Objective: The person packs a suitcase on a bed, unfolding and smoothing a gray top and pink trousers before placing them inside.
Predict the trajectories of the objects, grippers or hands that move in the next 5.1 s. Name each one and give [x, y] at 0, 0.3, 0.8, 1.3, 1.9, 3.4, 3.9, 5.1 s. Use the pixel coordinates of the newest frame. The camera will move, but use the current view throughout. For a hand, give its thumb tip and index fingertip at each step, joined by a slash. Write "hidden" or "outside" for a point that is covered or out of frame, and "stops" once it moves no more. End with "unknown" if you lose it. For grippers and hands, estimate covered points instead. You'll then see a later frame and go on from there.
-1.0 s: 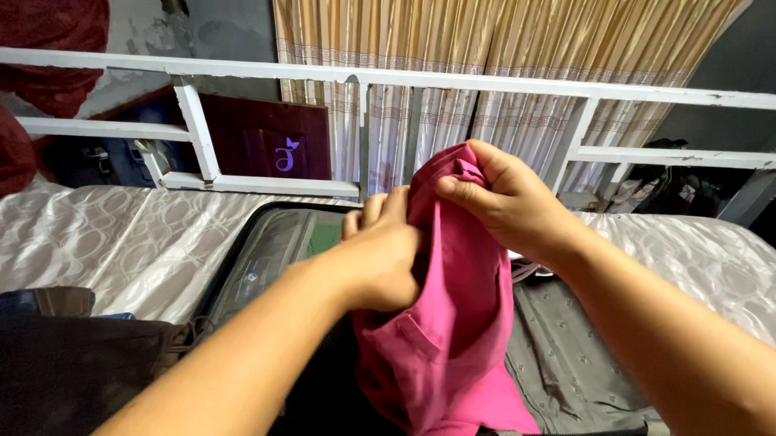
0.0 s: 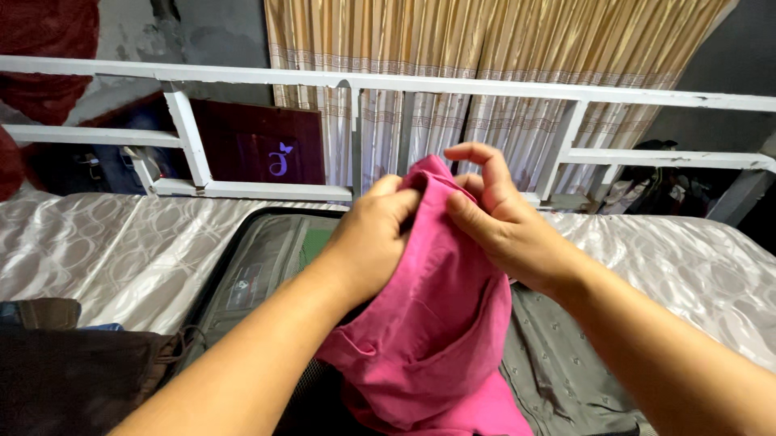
pink trousers: [430, 312] [432, 314] [417, 315] [418, 313] [411, 314] [418, 316] [421, 331] [432, 316]
left hand: [439, 229]/[438, 204] [440, 222]/[449, 192] [426, 225]/[437, 201] [410, 201]/[426, 209] [399, 189]/[413, 198] [400, 289]/[409, 248] [414, 272]/[405, 202] [423, 197]/[441, 213]
right hand: [450, 195]/[442, 168] [463, 183]/[467, 181] [461, 201]/[452, 217] [476, 204]/[475, 208] [455, 211]/[435, 199] [424, 202]/[398, 167] [451, 233]/[448, 219] [447, 206]/[435, 192]

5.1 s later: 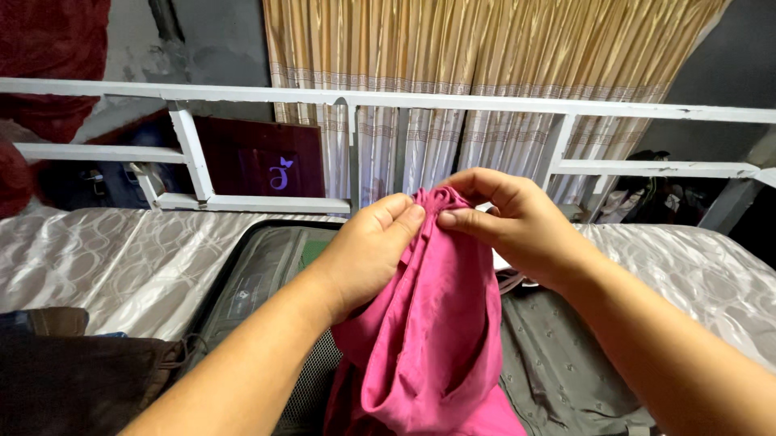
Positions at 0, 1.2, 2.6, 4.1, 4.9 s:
pink trousers: [430, 325] [434, 311] [572, 178] [559, 215] [505, 211]
left hand: [422, 209]/[439, 224] [441, 213]/[405, 168] [358, 163]/[339, 40] [402, 214]/[412, 195] [341, 67]/[365, 82]
right hand: [444, 218]/[433, 204] [437, 179]/[432, 181] outside outside [727, 4]/[707, 8]

